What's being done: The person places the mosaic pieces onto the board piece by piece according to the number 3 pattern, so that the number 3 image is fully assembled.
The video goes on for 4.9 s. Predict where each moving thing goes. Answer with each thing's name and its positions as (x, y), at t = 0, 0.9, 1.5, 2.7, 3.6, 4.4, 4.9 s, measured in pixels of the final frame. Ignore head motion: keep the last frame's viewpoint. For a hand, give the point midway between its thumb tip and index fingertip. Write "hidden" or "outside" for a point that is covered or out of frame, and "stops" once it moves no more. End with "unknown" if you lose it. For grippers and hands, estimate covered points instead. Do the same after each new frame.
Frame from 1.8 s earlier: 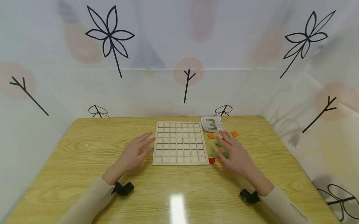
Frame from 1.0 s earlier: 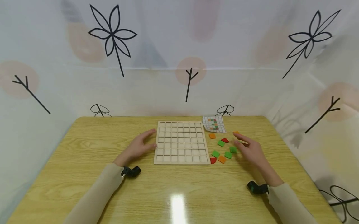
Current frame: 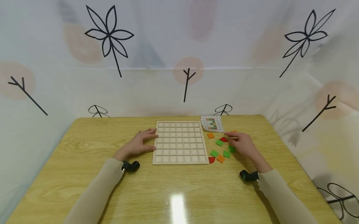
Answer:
red quarter-circle tile: (223, 139) (223, 140) (225, 139) (214, 134) (191, 127) (185, 129) (185, 129)
right hand: (233, 138) (230, 140) (230, 139) (219, 135) (195, 126) (190, 128) (189, 129)

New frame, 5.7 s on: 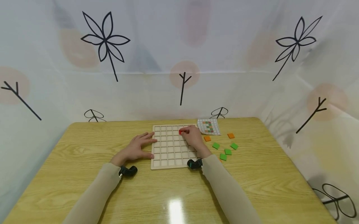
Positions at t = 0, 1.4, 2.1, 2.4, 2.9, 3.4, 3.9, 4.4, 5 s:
right hand: (185, 132) (220, 131) (240, 142) (241, 144) (240, 146) (239, 146) (238, 146) (238, 147) (237, 143)

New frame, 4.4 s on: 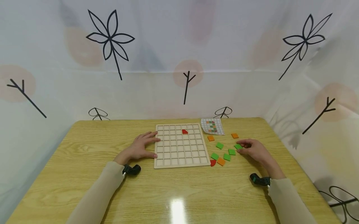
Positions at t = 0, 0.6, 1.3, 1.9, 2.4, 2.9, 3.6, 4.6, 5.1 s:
green square tile: (238, 147) (237, 142) (216, 136) (195, 133) (185, 132) (180, 132) stops
right hand: (242, 147) (241, 143) (221, 137) (200, 133) (190, 133) (185, 133) (184, 132) (211, 125) (237, 130)

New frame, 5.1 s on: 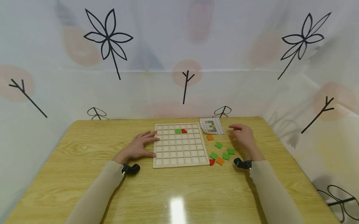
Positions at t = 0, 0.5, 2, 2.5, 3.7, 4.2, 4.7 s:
orange square tile: (234, 135) (234, 135) (233, 136) (235, 134) (199, 131) (185, 132) (176, 132)
right hand: (236, 129) (241, 133) (239, 135) (240, 134) (202, 131) (188, 132) (178, 132)

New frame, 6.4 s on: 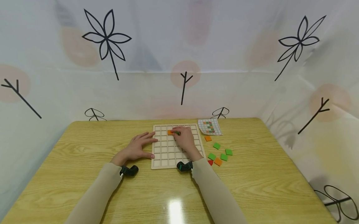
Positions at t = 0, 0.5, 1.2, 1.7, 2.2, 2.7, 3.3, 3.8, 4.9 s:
right hand: (176, 133) (179, 130) (195, 126) (214, 132) (223, 143) (222, 145) (221, 147) (221, 147) (217, 142)

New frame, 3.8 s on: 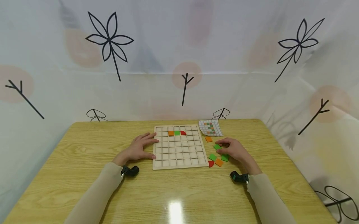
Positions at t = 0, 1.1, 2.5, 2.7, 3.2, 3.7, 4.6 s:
green square tile: (217, 147) (213, 142) (185, 137) stops
right hand: (222, 148) (217, 143) (189, 138) stops

